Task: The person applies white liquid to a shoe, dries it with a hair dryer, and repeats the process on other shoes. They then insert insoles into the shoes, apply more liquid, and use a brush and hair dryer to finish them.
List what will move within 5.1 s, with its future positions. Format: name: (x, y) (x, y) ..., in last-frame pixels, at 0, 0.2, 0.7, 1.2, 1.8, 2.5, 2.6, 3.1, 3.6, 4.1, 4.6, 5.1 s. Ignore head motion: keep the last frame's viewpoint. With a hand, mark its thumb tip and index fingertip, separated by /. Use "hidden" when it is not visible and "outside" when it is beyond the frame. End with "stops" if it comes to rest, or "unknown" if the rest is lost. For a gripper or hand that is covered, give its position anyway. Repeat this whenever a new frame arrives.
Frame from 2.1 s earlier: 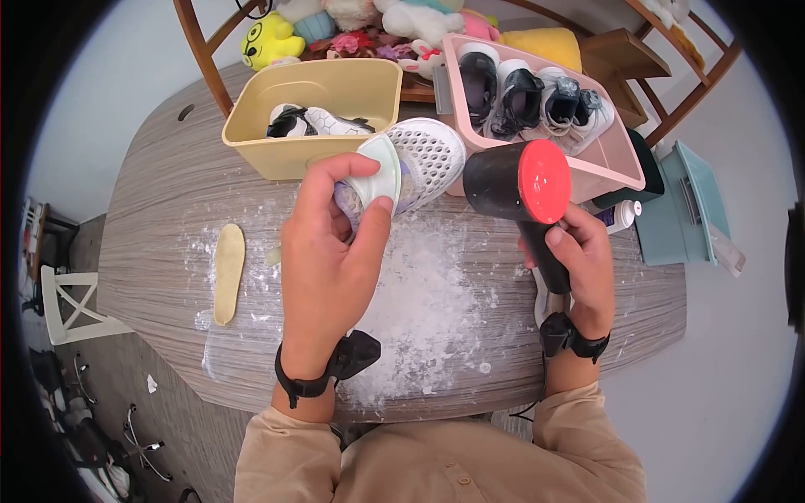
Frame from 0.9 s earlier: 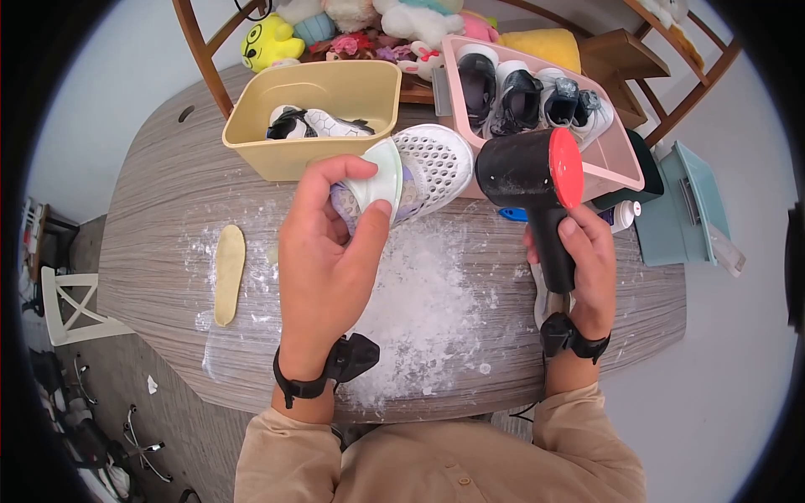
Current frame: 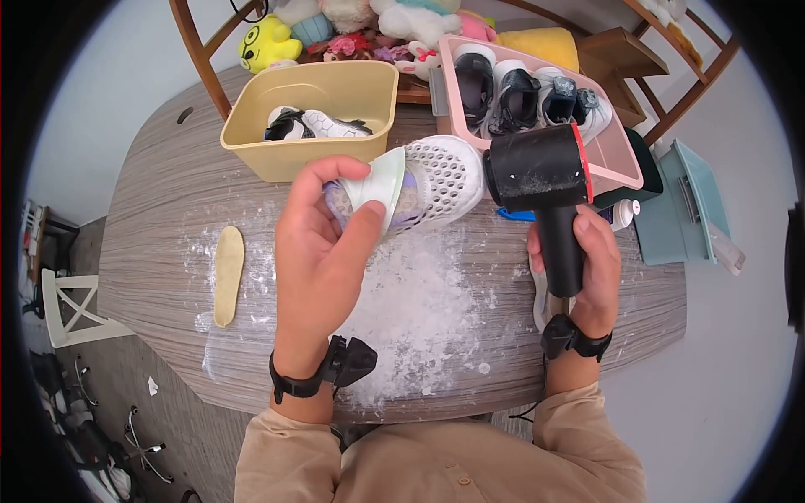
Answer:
black and red hair dryer: (543, 184) (542, 181) (534, 184) (536, 182) (540, 180) (536, 182) (531, 188) (534, 187) (532, 189) (532, 188) (533, 185) (530, 194)
left hand: (377, 206)/(364, 166) (379, 205)/(367, 167) (373, 200)/(357, 162) (390, 212)/(379, 175) (401, 224)/(386, 164) (389, 217)/(391, 188) stops
right hand: (584, 210)/(538, 214) (582, 209)/(537, 214) (572, 217)/(535, 203) (570, 215)/(535, 200) (574, 212)/(538, 200) (566, 215)/(535, 196) (565, 219)/(534, 199) (564, 221)/(535, 198) (560, 224)/(535, 198) (560, 224)/(535, 198) (564, 218)/(535, 201) (558, 230)/(534, 202)

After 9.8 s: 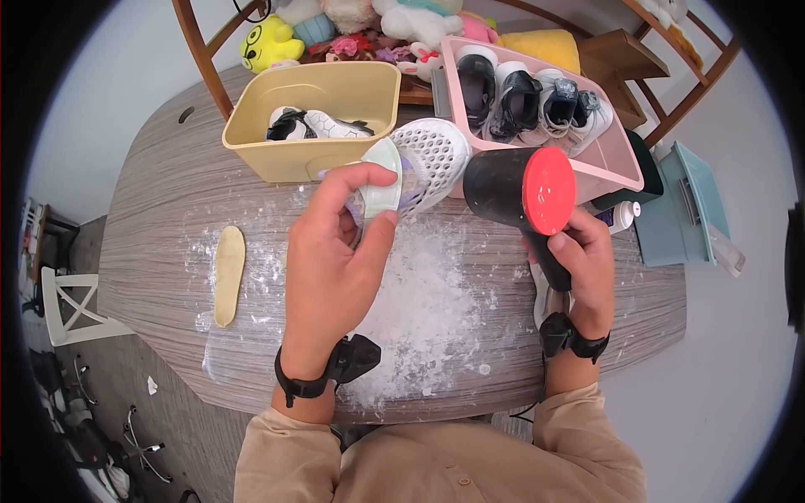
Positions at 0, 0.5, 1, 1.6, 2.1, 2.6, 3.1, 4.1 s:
white mesh child's sneaker with pale green strap: (402, 177) (409, 170) (411, 180) (414, 193) stops
black and red hair dryer: (526, 201) (536, 187) (535, 186) (540, 180) (533, 190) (531, 195) (530, 192) (517, 209)
left hand: (388, 216)/(386, 182) (392, 218)/(391, 185) (392, 218)/(400, 199) (399, 236)/(399, 184) (397, 232)/(396, 190) stops
right hand: (552, 236)/(532, 204) (563, 225)/(538, 197) (564, 224)/(538, 199) (569, 213)/(539, 194) (563, 223)/(538, 198) (561, 227)/(539, 207) (557, 228)/(535, 203) (544, 241)/(528, 207)

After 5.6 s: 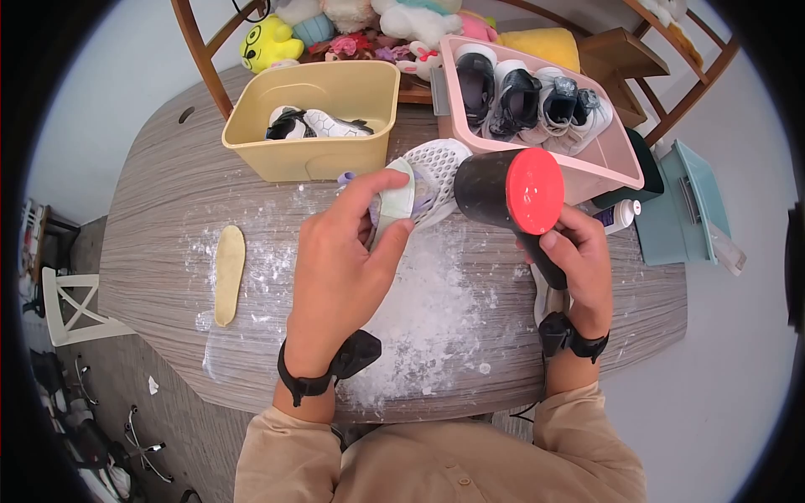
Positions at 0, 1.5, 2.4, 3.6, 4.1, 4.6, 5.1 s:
white mesh child's sneaker with pale green strap: (410, 197) (407, 193) (407, 207) (420, 218) (428, 219) (435, 214) (435, 219)
black and red hair dryer: (517, 202) (528, 195) (535, 191) (535, 182) (544, 173) (529, 177) (533, 177)
left hand: (397, 227)/(394, 186) (392, 210)/(385, 175) (400, 230)/(403, 188) (410, 247)/(422, 184) (422, 235)/(421, 193) (416, 225)/(412, 191) (416, 221)/(413, 185)
right hand: (541, 237)/(524, 204) (556, 227)/(534, 210) (569, 219)/(535, 207) (572, 206)/(535, 207) (577, 201)/(541, 205) (560, 202)/(528, 201) (565, 202)/(533, 200)

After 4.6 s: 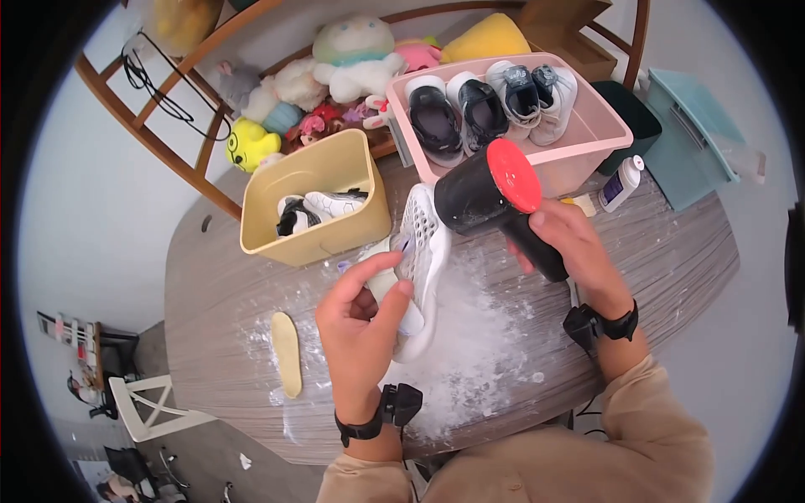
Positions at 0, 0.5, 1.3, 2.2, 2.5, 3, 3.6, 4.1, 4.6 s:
white mesh child's sneaker with pale green strap: (419, 270) (420, 274) (414, 266) (412, 278) (421, 312) (410, 302) (438, 317) stops
black and red hair dryer: (496, 199) (499, 198) (489, 212) (486, 212) (475, 237) (479, 243) (496, 252) (491, 255) (488, 258)
left hand: (405, 286)/(393, 257) (403, 283)/(391, 252) (405, 277)/(394, 252) (406, 293)/(398, 267) (420, 304)/(417, 280) (395, 304)/(385, 280) (434, 325)/(429, 288) (445, 326)/(439, 294) (446, 327)/(441, 295)
right hand: (533, 212)/(506, 220) (536, 210)/(509, 218) (518, 229)/(491, 224) (518, 227)/(493, 225) (507, 249)/(488, 246) (508, 257)/(490, 249) (516, 259)/(508, 260) (512, 259)/(510, 272) (510, 265)/(504, 271)

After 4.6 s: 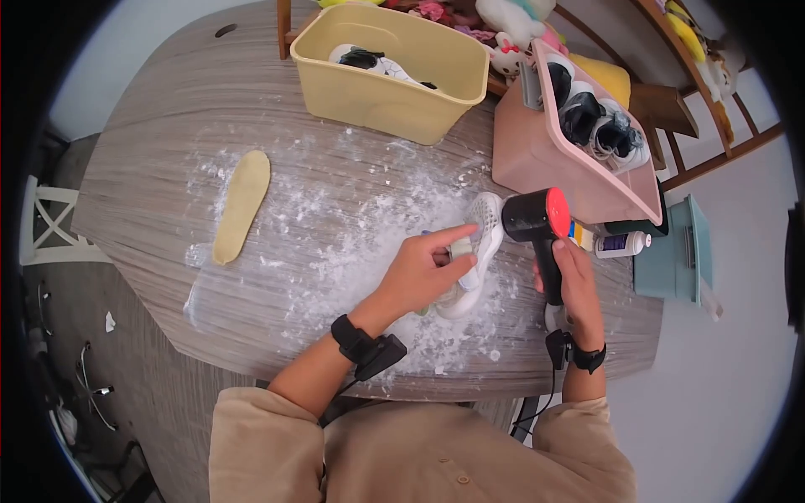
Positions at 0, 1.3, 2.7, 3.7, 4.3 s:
black and red hair dryer: (537, 225) (527, 236) (520, 240) (518, 251) (515, 259)
left hand: (469, 264)/(476, 231) (475, 274)/(484, 246) (459, 258)/(470, 249) (462, 258)/(464, 254) (456, 255)/(461, 249)
right hand: (558, 242)/(540, 245) (545, 253)/(526, 260) (538, 259)/(521, 266) (535, 269)/(520, 268) (530, 277)/(513, 273)

